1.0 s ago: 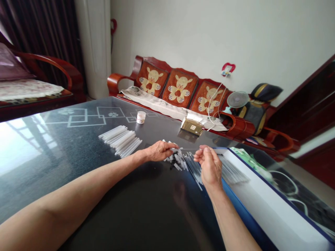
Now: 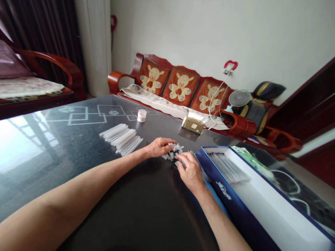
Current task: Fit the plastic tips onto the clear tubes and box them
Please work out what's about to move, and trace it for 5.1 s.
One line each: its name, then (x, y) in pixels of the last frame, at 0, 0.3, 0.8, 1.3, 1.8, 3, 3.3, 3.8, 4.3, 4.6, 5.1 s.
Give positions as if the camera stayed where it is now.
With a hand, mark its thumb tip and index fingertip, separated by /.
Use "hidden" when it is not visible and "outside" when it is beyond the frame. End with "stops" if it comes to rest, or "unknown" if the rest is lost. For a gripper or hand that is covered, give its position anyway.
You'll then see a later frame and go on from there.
clear pen tube: (172, 145) (171, 146) (174, 152) (174, 151) (174, 153) (172, 157) stops
left hand: (175, 147)/(177, 145) (176, 148)/(171, 154) (177, 155)/(174, 158) (178, 155)/(181, 154) (177, 157)/(180, 157) (172, 159)/(169, 163) stops
right hand: (180, 161)/(175, 156) (175, 164)/(170, 163) (181, 156)/(181, 152) (182, 155)/(182, 152) (180, 156)/(180, 153) (175, 159)/(175, 156) (176, 158)/(175, 156) (177, 157)/(176, 156) stops

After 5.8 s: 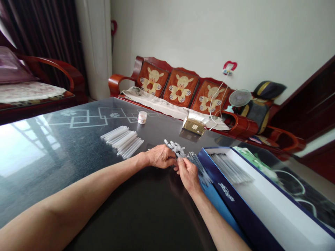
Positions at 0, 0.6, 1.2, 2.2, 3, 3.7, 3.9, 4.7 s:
clear pen tube: (174, 158) (174, 158) (168, 142) (167, 139) (175, 154) stops
small black pen tip: (177, 158) (177, 158) (173, 143) (171, 136) (178, 154) hidden hidden hidden
translucent pen cap: hidden hidden (179, 164) (180, 165) (183, 156) (182, 157) stops
left hand: (174, 160)/(168, 163) (173, 160)/(168, 163) (174, 145)/(173, 145) (171, 137)/(170, 144) (176, 155)/(174, 161) (176, 157)/(176, 163) (176, 158)/(175, 164) (173, 157)/(181, 160)
right hand: (179, 157)/(176, 165) (178, 159)/(176, 160) (189, 154)/(186, 157) (185, 165)/(181, 162) (186, 156)/(186, 151) (184, 157)/(187, 156) (183, 157)/(185, 156) (181, 157)/(181, 157)

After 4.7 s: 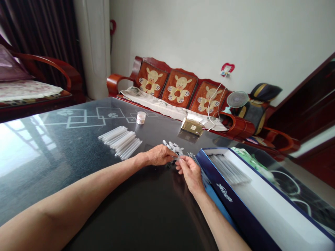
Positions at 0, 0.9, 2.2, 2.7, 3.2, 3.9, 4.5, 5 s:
clear pen tube: (175, 155) (178, 155) (186, 157) (231, 166) hidden hidden hidden hidden
translucent pen cap: (179, 157) (182, 156) (194, 161) hidden hidden hidden hidden hidden
pile of clear tubes: (120, 142) (120, 142) (120, 142) (120, 142) (120, 142) (123, 141) (131, 147) (141, 154)
left hand: (172, 158)/(179, 160) (170, 162)/(178, 159) (176, 157)/(184, 145) (170, 149)/(178, 141) (168, 148)/(171, 147) (130, 129)/(119, 124) (139, 144)/(129, 132) (150, 152)/(137, 138)
right hand: (180, 158)/(179, 157) (182, 158)/(183, 161) (193, 159)/(190, 158) (236, 168)/(233, 170) unknown

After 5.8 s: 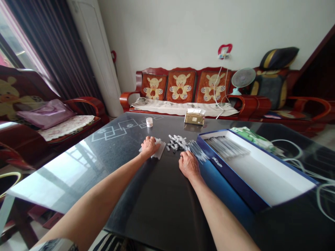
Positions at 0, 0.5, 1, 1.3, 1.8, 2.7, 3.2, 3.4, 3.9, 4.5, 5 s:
clear pen tube: hidden hidden (165, 138) (170, 144) (168, 143) (176, 149) (177, 150) (176, 151) (176, 152) (176, 154) (174, 150)
thin pen refill: hidden hidden hidden hidden hidden (196, 154) (190, 149) (197, 148) (185, 151) (180, 153) hidden
left hand: (159, 144)/(155, 142) (158, 145)/(157, 146) (165, 139)/(166, 134) (168, 142)/(173, 139) (172, 146)/(172, 146) (176, 154)/(180, 149) (178, 154)/(181, 150) (178, 154)/(180, 153) (179, 154)/(179, 153) (179, 155)/(181, 156) (175, 151)/(179, 144)
right hand: (182, 158)/(181, 157) (183, 158)/(181, 157) (183, 157)/(180, 156) (183, 157)/(181, 155) (197, 154)/(195, 153) (196, 156)/(196, 158) (190, 149)/(191, 145) (196, 146)/(193, 146) (196, 147)/(191, 149) (192, 147)/(193, 149) (186, 152)/(185, 150)

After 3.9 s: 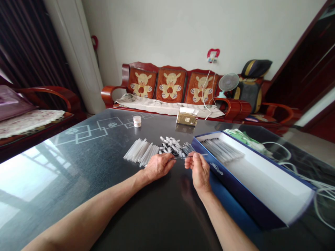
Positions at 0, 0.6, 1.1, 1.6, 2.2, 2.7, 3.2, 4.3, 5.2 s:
left hand: (174, 161)/(174, 160) (175, 163)/(176, 163) (170, 157)/(174, 149) (168, 154)/(172, 148) (169, 154)/(173, 152) (170, 157)/(174, 156) (169, 158)/(168, 161) stops
right hand: (196, 153)/(189, 155) (191, 152)/(191, 154) (182, 158)/(181, 156) (179, 155)/(176, 154) (178, 154)/(177, 152) (176, 155)/(174, 153) (174, 157)/(173, 155) (175, 154)/(173, 157) (175, 154)/(173, 161)

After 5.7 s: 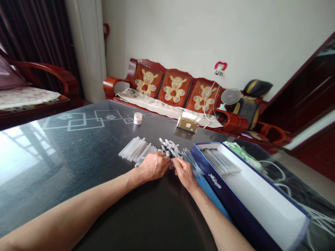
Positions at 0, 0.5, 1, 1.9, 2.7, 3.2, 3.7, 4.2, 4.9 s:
clear pen tube: (169, 160) (168, 161) (169, 160) (160, 150) (168, 161) (169, 162) (168, 164) (167, 164) (170, 162)
small black pen tip: (171, 160) (171, 160) (172, 160) (165, 141) (174, 159) hidden hidden hidden hidden
translucent pen cap: hidden hidden hidden (183, 155) (179, 159) (178, 159) (176, 160) stops
left hand: (170, 163)/(167, 165) (170, 163)/(166, 165) (171, 162)/(170, 162) (165, 150)/(165, 140) (171, 165)/(175, 158) (171, 165)/(176, 160) (172, 166)/(171, 172) (174, 164)/(169, 168) (169, 165)/(169, 170)
right hand: (174, 160)/(171, 165) (174, 160)/(171, 163) (174, 158)/(171, 165) (185, 160)/(181, 153) (181, 157)/(181, 155) (181, 157)/(182, 155) (179, 160)/(178, 156) (182, 156)/(179, 155) (177, 157)/(177, 157)

